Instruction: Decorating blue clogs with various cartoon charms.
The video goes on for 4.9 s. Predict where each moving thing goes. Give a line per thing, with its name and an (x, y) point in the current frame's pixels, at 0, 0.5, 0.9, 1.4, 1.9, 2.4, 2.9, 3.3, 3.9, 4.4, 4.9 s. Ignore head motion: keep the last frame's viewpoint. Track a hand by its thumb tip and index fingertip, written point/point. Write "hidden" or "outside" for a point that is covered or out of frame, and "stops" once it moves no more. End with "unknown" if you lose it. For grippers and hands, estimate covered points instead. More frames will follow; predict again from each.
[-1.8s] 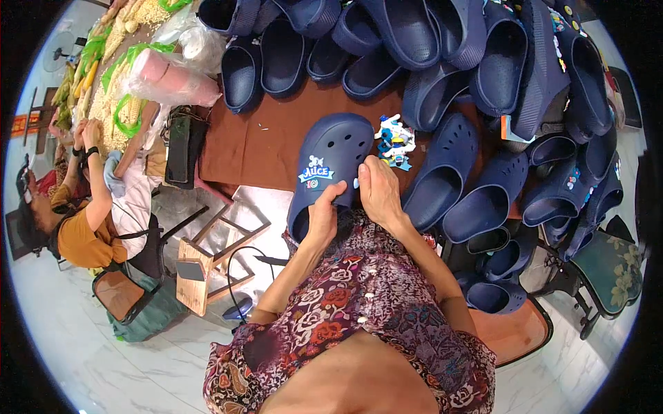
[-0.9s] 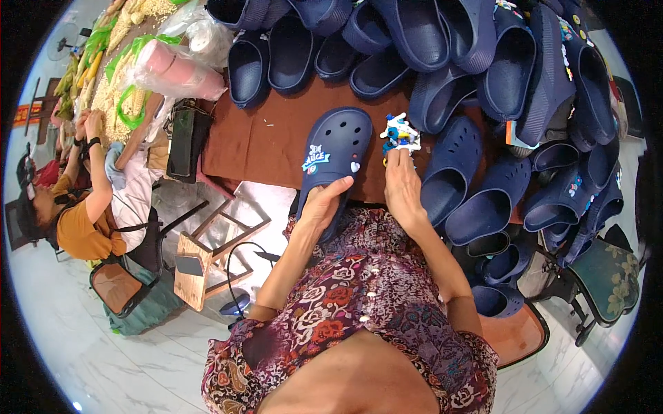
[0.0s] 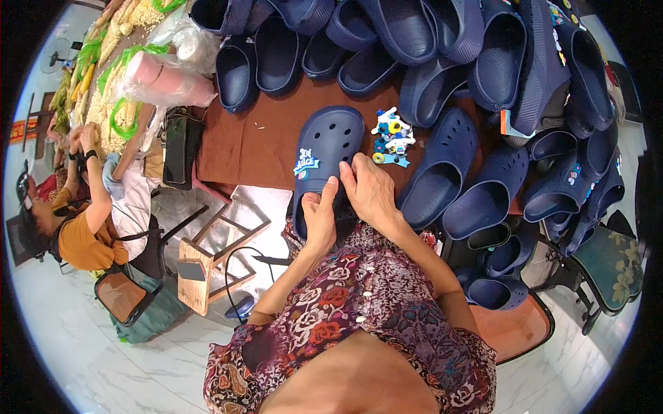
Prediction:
small round pink charm: (301, 175) (302, 175) (299, 172) (301, 167) (306, 168) (335, 174) (332, 176) (336, 180) hidden hidden hidden
blue Alice banner charm: (306, 165) (306, 165) (303, 162) (304, 157) (310, 158) (334, 162) (331, 164) (333, 169) (335, 162) stops
small Mickey head charm: (305, 154) (305, 155) (302, 152) (304, 148) (310, 147) (340, 150) (338, 153) (337, 157) (339, 151) stops
left hand: (331, 180)/(335, 177) (330, 180)/(337, 182) (325, 172)/(332, 169) (313, 169)/(323, 163) (312, 175)/(320, 166) (341, 188)/(341, 177) (318, 189)/(327, 175) (309, 183)/(321, 173) (309, 181)/(320, 173) (316, 181)/(324, 169) (315, 180)/(322, 169)
right hand: (340, 168)/(356, 170) (347, 170)/(356, 172) (355, 166)/(359, 168) (390, 169)/(388, 159) (375, 171)/(377, 164) (336, 180)/(351, 174) (331, 181)/(347, 173) (329, 186)/(350, 173) (339, 176)/(346, 176) (347, 171)/(353, 174) (336, 176)/(353, 171)

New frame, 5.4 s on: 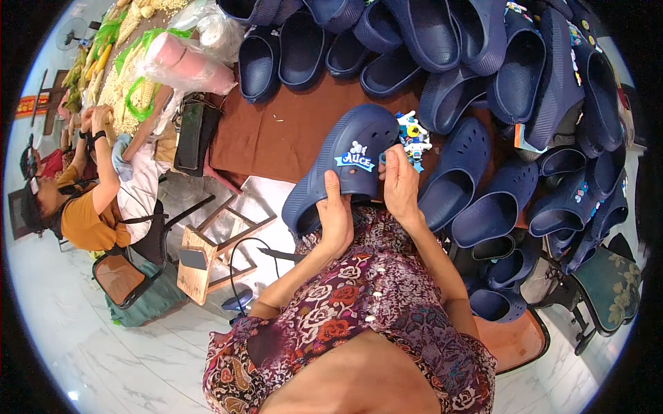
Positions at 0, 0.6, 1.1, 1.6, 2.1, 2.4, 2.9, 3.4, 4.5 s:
navy blue clog: (340, 166) (337, 168) (335, 173) (339, 173) (336, 173) (336, 173) (340, 168) (341, 162) (325, 185)
blue Alice banner charm: (355, 160) (362, 164) (367, 168) (378, 169) (379, 166) (382, 166) (416, 154) (395, 157) (404, 161)
small Mickey head charm: (358, 148) (368, 152) (371, 156) (377, 158) (374, 157) (376, 157) (363, 154) (355, 149) (365, 169)
left hand: (324, 173)/(336, 163) (332, 173)/(337, 159) (338, 182)/(344, 173) (343, 184)/(346, 173) (341, 183)/(342, 170) (342, 181)/(345, 169) (324, 173)/(334, 162) (335, 169)/(335, 158) (347, 190)/(346, 177)
right hand: (390, 153)/(387, 163) (398, 164)/(406, 159) (354, 176)/(376, 165) (365, 171)/(381, 164) (373, 166)/(378, 165) (376, 166)/(379, 165) (415, 151)/(415, 151) (396, 163)/(406, 152) (358, 174)/(373, 174)

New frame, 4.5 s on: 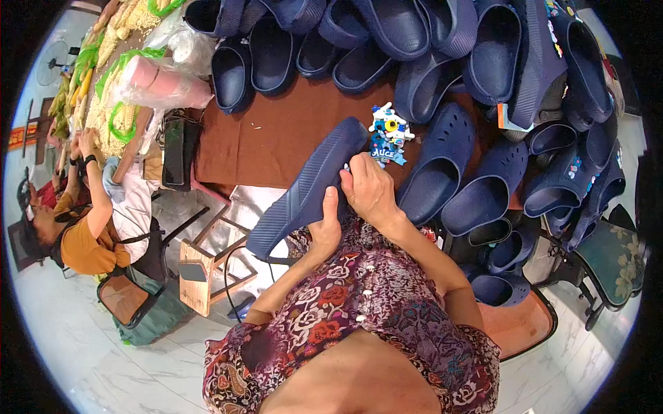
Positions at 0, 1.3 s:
navy blue clog: (308, 186) (311, 169)
left hand: (329, 189)/(328, 176) (301, 169)/(312, 157)
right hand: (339, 172)/(354, 171) (389, 146)/(385, 130)

